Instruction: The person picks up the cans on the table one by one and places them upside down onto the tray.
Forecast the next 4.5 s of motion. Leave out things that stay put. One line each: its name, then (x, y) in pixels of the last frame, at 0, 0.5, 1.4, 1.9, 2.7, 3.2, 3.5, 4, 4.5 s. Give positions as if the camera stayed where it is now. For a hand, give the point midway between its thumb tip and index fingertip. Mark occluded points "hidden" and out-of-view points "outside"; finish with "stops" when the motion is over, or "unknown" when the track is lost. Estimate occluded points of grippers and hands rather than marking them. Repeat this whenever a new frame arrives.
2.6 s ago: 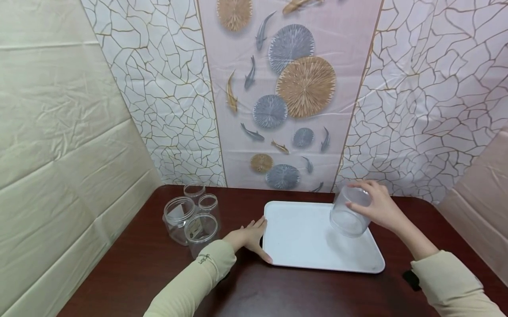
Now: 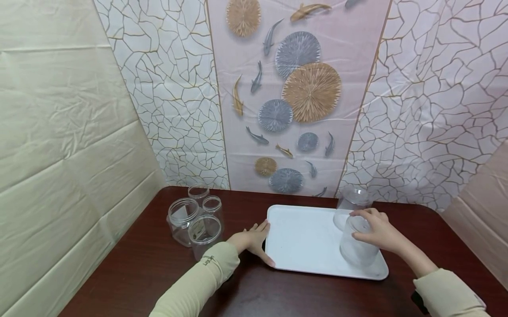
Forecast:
right hand: (354, 224) (354, 225) (355, 230) (355, 231) (354, 223) (354, 216) (351, 219) (347, 227) (342, 231)

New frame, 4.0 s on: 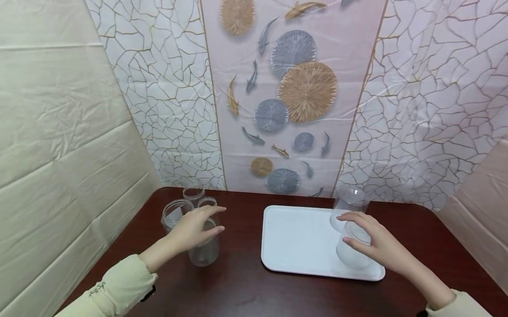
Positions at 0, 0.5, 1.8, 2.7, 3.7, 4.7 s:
square clear jar with label: (179, 222) (179, 222) (179, 222) (179, 223) (175, 222) (173, 194)
left hand: (230, 217) (213, 207) (196, 203) (198, 206) (192, 204) (191, 176)
right hand: (343, 228) (338, 233) (332, 235) (332, 234) (333, 236) (329, 232)

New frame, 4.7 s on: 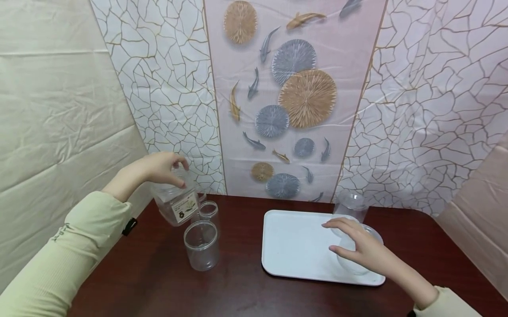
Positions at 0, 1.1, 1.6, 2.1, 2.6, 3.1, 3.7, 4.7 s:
square clear jar with label: (175, 197) (227, 180) (245, 169) (255, 172) (264, 170) (279, 164) (288, 167) (301, 169)
left hand: (193, 179) (235, 160) (242, 152) (248, 156) (251, 156) (260, 150) (269, 148) (268, 162)
right hand: (329, 236) (339, 209) (343, 196) (340, 186) (324, 173) (325, 159) (327, 151) (330, 155)

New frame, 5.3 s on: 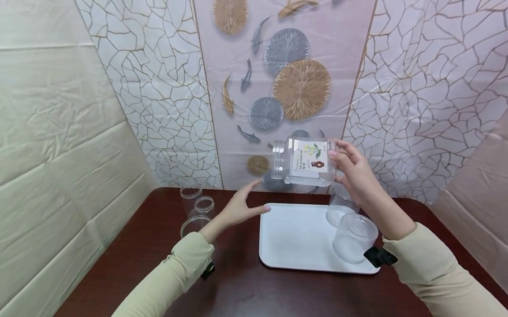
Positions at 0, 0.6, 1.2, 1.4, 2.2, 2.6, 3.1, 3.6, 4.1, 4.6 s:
square clear jar with label: (305, 161) (308, 162) (306, 164) (304, 168) (306, 173) (305, 178) (303, 181) (306, 183) (307, 198) (310, 203)
left hand: (270, 192) (275, 221) (272, 236) (271, 238) unknown
right hand: (332, 145) (333, 145) (329, 146) (327, 149) (317, 152) (311, 156) (307, 157) (305, 163) (306, 173) (308, 180)

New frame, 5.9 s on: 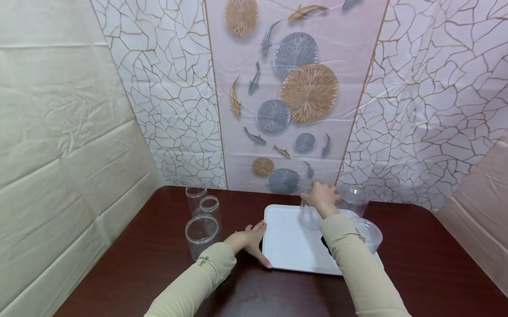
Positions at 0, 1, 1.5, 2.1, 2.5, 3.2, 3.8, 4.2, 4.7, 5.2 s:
right hand: (312, 188) (314, 181) (313, 178) (325, 181) (333, 188) (347, 206) (359, 212) (356, 214) (351, 217) (346, 218)

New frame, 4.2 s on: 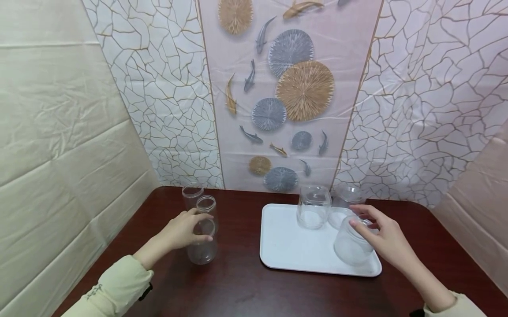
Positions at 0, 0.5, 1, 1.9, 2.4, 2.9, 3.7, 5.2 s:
cylindrical clear plastic jar: (201, 240) (201, 240) (201, 240) (203, 240) (211, 227) (222, 216) (245, 184) (289, 180)
left hand: (218, 227) (216, 227) (215, 227) (217, 225) (222, 212) (229, 203) (242, 176) (268, 170)
right hand: (353, 212) (348, 216) (343, 217) (339, 214) (337, 212) (334, 210) (329, 202) (321, 172)

